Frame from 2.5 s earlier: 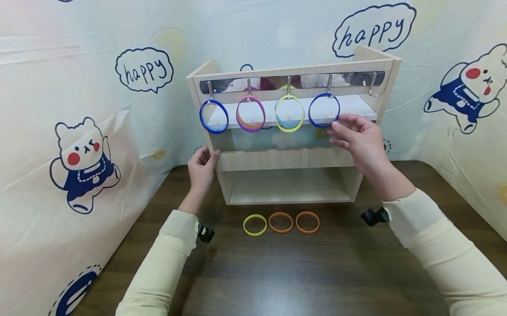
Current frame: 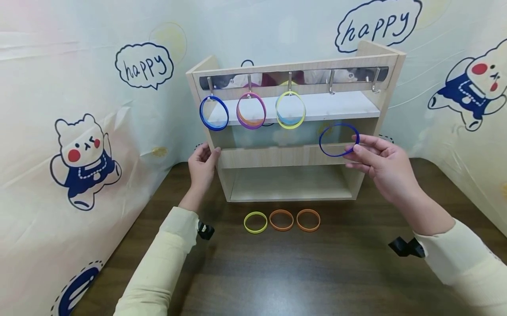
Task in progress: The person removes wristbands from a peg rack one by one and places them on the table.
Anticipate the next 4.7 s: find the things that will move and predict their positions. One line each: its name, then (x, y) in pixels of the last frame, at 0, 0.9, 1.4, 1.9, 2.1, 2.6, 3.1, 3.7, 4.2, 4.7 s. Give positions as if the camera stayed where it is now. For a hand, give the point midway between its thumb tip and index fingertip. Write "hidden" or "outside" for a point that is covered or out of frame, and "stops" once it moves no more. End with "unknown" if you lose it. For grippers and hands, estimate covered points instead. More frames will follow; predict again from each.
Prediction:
dark blue wristband: (339, 140) (335, 178) (336, 191) (337, 205) (337, 208) (338, 214) (335, 219) stops
right hand: (345, 142) (341, 180) (342, 193) (342, 205) (343, 208) (345, 214) (341, 219) stops

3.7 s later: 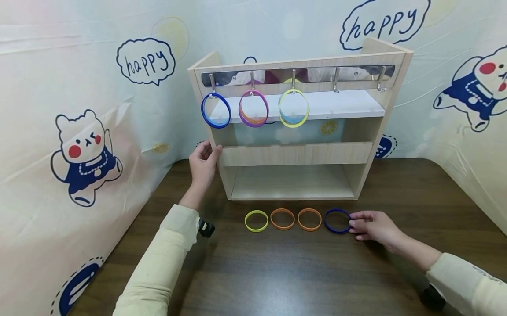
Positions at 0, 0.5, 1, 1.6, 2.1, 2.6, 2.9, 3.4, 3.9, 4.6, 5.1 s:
right hand: (343, 221) (343, 222) (344, 219) (340, 197) (332, 176) (321, 152) (314, 140) (303, 126) (298, 120) (296, 118) (299, 114)

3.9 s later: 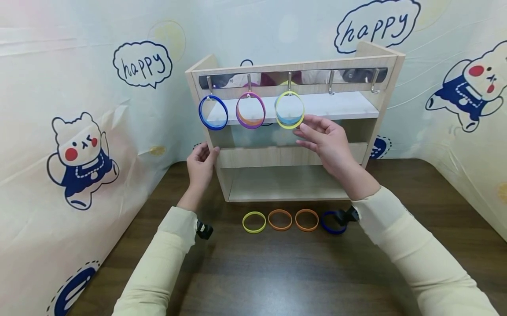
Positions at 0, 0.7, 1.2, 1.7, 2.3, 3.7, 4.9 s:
yellow wristband: (290, 111) (290, 110) (291, 109) (295, 103) (305, 113) (343, 179) (363, 216)
right hand: (294, 121) (292, 120) (295, 115) (299, 110) (311, 117) (351, 180) (367, 215)

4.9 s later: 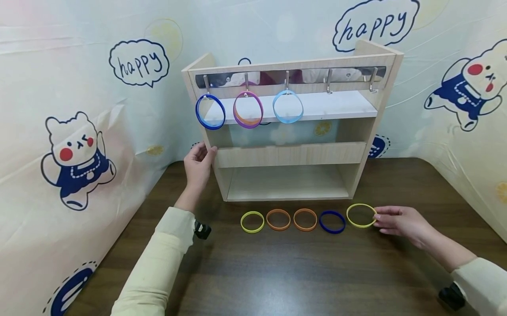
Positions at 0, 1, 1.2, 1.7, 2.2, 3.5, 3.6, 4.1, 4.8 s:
right hand: (366, 215) (365, 222) (364, 223) (367, 222) (357, 198) (305, 127) (303, 124) (292, 118) (287, 118)

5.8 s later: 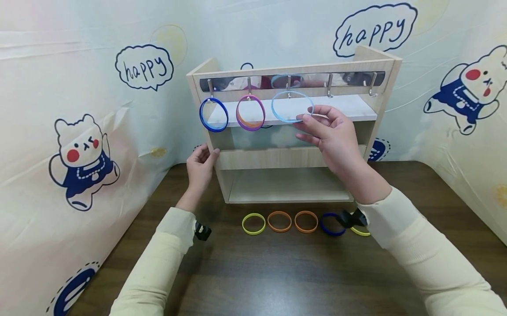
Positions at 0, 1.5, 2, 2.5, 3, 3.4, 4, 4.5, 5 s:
light blue wristband: (292, 106) (265, 209) (257, 231) (253, 240) (252, 245) stops
right hand: (298, 114) (269, 209) (261, 228) (256, 237) (254, 242) (253, 246) (253, 247) (254, 248) (255, 239)

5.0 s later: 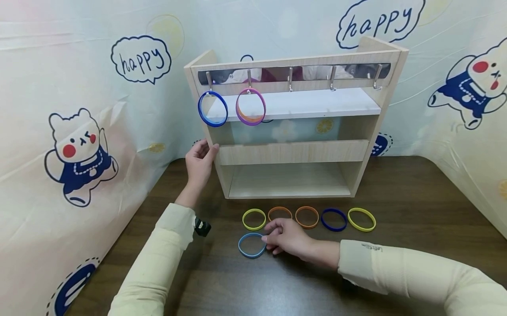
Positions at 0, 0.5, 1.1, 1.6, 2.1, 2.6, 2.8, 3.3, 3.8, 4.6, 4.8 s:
purple wristband: (250, 107) (250, 107) (250, 107) (250, 107) (250, 107) (251, 108) (252, 108) (250, 105) (248, 105) (248, 131) (252, 143)
right hand: (255, 236) (253, 212) (249, 169) (255, 133) (253, 121) (252, 118) (252, 118) (253, 114) (253, 112) (256, 134) (259, 144)

